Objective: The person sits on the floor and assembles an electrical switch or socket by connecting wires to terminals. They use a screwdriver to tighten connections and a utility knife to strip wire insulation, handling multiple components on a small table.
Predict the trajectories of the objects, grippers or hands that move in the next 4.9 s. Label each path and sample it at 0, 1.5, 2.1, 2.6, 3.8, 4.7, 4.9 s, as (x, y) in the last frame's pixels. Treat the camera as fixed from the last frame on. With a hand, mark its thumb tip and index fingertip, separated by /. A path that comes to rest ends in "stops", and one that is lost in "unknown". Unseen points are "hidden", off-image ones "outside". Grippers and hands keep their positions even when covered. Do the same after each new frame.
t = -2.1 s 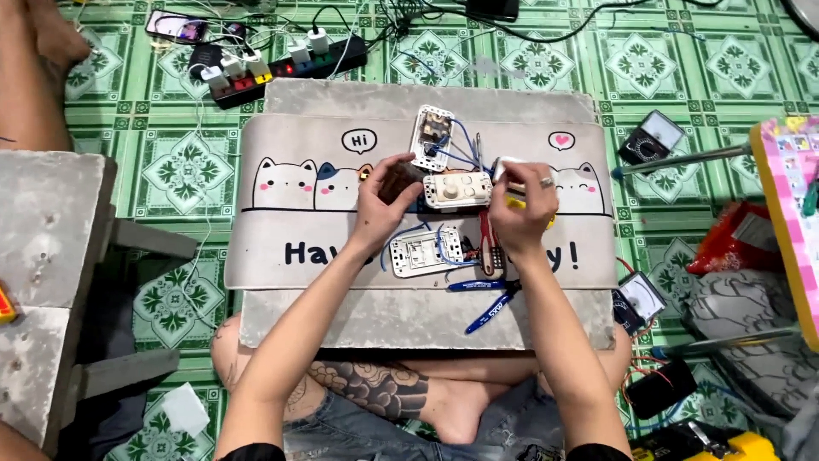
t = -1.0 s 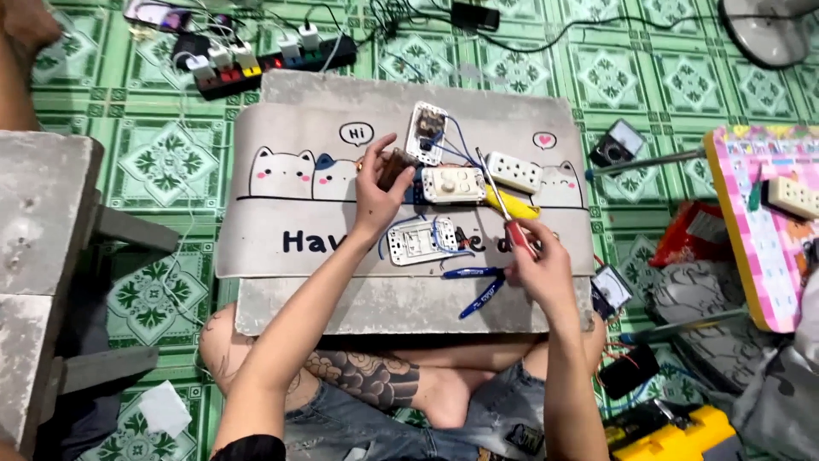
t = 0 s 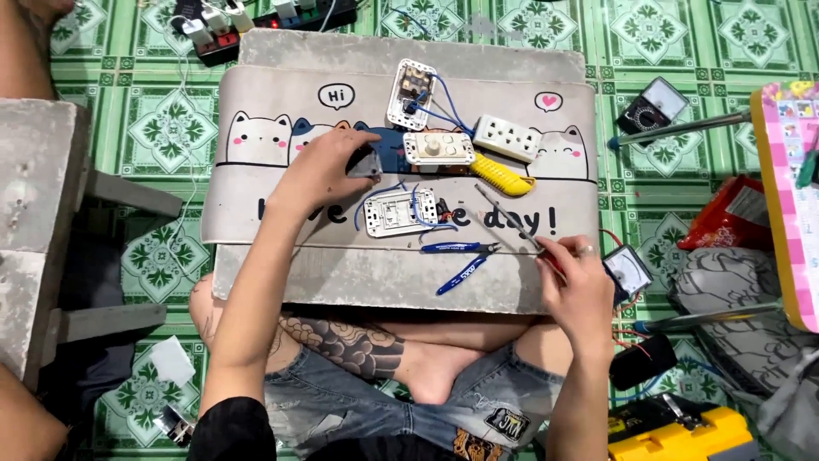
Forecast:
dark brown electrical module: (363, 161) (355, 164) (351, 155) (350, 153) (369, 163) (382, 148) (382, 148)
short blue wire: (417, 207) (417, 207) (417, 207) (417, 200) (418, 190) (424, 186) (425, 186)
left hand: (364, 184)/(374, 140) (383, 184)/(376, 150) (382, 177)/(368, 122) (379, 175)/(368, 131) (393, 174)/(393, 153) (420, 185)/(423, 187) (417, 184)/(421, 188)
right hand: (537, 258)/(538, 241) (456, 181)/(448, 174) (450, 182)/(447, 176) (403, 212)/(416, 202) (428, 172)/(427, 173) (432, 180)/(433, 184) (430, 183)/(429, 184)

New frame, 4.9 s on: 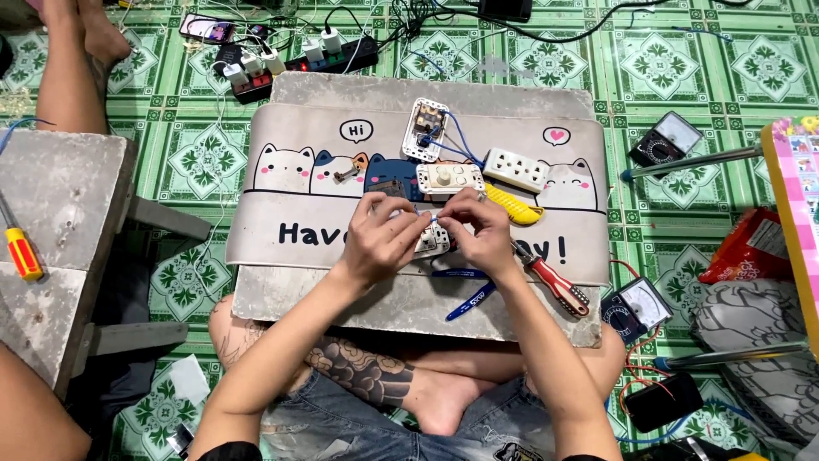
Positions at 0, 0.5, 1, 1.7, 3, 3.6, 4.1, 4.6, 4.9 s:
short blue wire: (434, 218) (429, 219) (435, 228) (428, 216) (434, 205) (482, 192) (458, 219) (444, 234) (434, 235)
left hand: (425, 217)/(429, 221) (425, 219)/(425, 221) (425, 225)/(428, 230) (421, 217)/(417, 221) (435, 190)/(426, 202) (391, 210)/(383, 181) (398, 209)/(396, 177) (408, 214)/(408, 178) (406, 216)/(410, 181)
right hand: (438, 216)/(437, 217) (432, 220)/(432, 218) (437, 226)/(437, 232) (430, 219)/(432, 214) (432, 211)/(437, 199) (446, 195)/(446, 196) (425, 205)/(424, 203) (417, 210)/(414, 210) (413, 210)/(408, 215)

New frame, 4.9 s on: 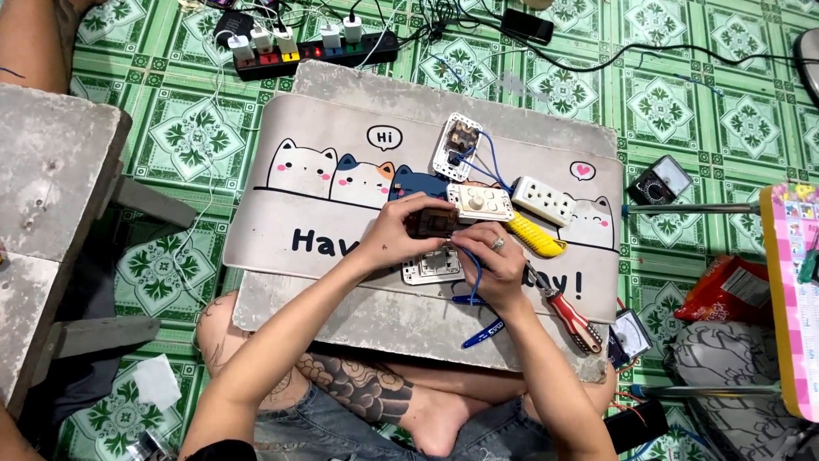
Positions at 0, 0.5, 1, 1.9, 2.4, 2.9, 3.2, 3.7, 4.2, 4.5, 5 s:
red-handled screwdriver: (559, 303) (559, 303) (559, 303) (559, 303) (540, 280) (528, 241) (534, 242) (540, 261) (550, 267) (564, 276) (564, 276)
dark brown electrical module: (433, 223) (431, 221) (426, 226) (413, 191) (417, 200) (418, 192) (432, 200) (430, 194) (430, 196) (430, 199) (436, 203)
short blue wire: (476, 266) (472, 261) (478, 248) (440, 196) (441, 192) (432, 210) (406, 219) (404, 214) (417, 217) (410, 216) (438, 228)
left hand: (443, 241)/(453, 205) (444, 245)/(454, 210) (449, 245)/(451, 229) (430, 209)/(428, 195) (434, 217)/(432, 203) (429, 208)/(431, 199) (429, 210)/(430, 208) (425, 202)/(424, 201) (427, 206)/(428, 203) (425, 207)/(427, 205) (437, 218)/(437, 213)
right hand: (456, 237)/(451, 242) (452, 241)/(446, 233) (454, 236)/(448, 232) (527, 210)/(520, 207) (519, 252)/(518, 247) (483, 219)/(478, 221) (486, 223)/(482, 224) (490, 247)/(492, 246) (502, 239)/(498, 235) (494, 239)/(489, 239) (457, 224)/(457, 223)

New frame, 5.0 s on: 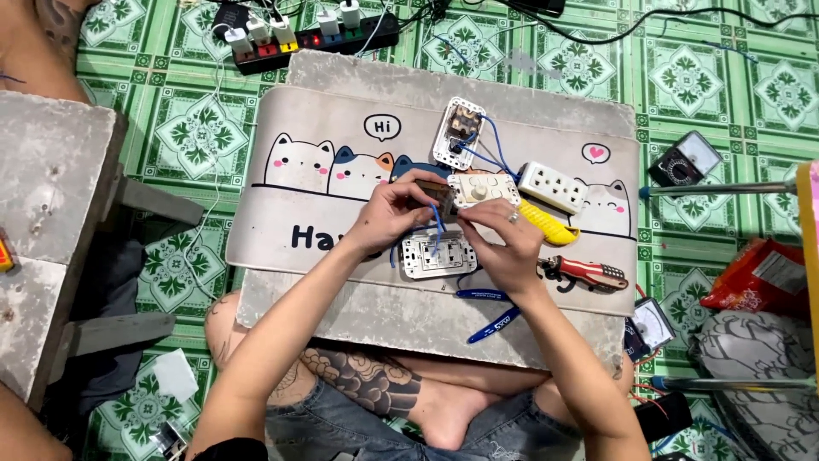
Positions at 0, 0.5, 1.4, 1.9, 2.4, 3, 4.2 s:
short blue wire: (439, 222) (452, 240) (442, 221) (444, 217) (446, 220) (441, 234) (470, 237)
left hand: (437, 212)/(438, 206) (444, 220)/(448, 212) (434, 207)/(436, 197) (436, 208)/(437, 199) (437, 210)/(437, 203) (444, 222)/(443, 217) (448, 228)/(448, 217)
right hand: (457, 217)/(456, 217) (456, 219)/(453, 216) (471, 237)/(482, 240) (447, 296)/(453, 290) (445, 297)/(457, 290) (470, 229)/(471, 230) (458, 231)/(457, 234)

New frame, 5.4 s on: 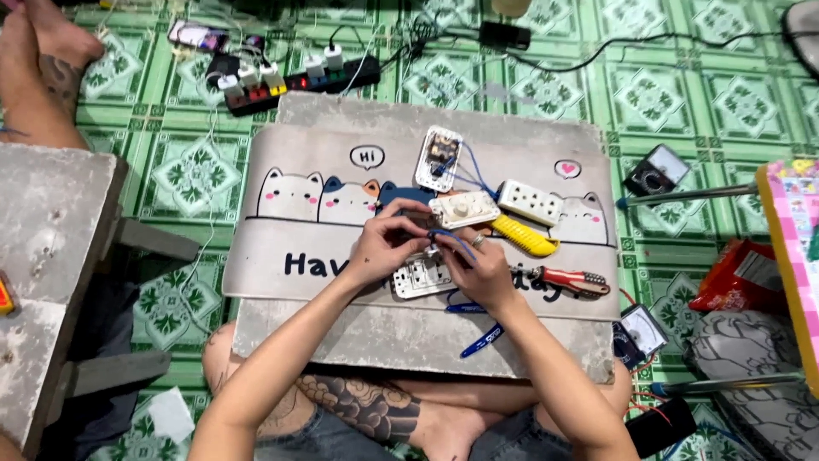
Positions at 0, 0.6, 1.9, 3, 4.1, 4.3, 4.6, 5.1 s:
short blue wire: (457, 243) (460, 260) (459, 237) (458, 242) (456, 237) stops
left hand: (432, 239)/(431, 233) (435, 249)/(432, 236) stops
right hand: (443, 243)/(435, 240) (444, 247)/(438, 241) (438, 253)/(436, 243) (444, 251)/(449, 249) stops

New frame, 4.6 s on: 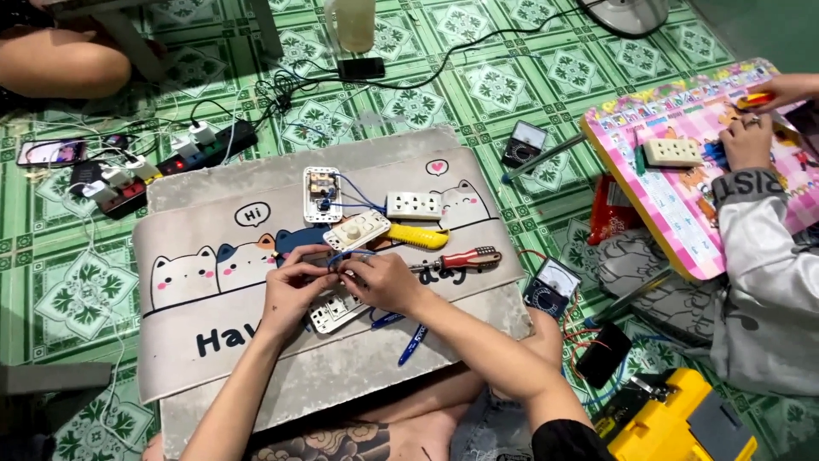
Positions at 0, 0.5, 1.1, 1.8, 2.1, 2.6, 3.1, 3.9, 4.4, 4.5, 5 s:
short blue wire: (349, 254) (350, 250) (350, 255) (350, 252) (349, 255) (343, 251) (344, 250) (349, 251) (339, 250) (337, 238) (327, 234)
left hand: (338, 277)/(331, 270) (338, 277)/(331, 268) (339, 277)/(332, 268) (336, 274)/(331, 268) (337, 279)/(332, 273) (333, 273)/(329, 274) (334, 274)/(331, 271) (337, 273)/(331, 268) (330, 274)/(323, 269) (326, 269)/(318, 264) (317, 262)/(312, 258)
right hand: (339, 275)/(342, 269) (341, 275)/(342, 270) (342, 278)/(344, 275) (342, 275)/(342, 272) (339, 277)/(341, 271) (341, 275)/(339, 263) (339, 275)/(340, 263) (338, 276)/(337, 265) (331, 273)/(329, 267) (336, 267)/(339, 259) (405, 270)/(401, 264)

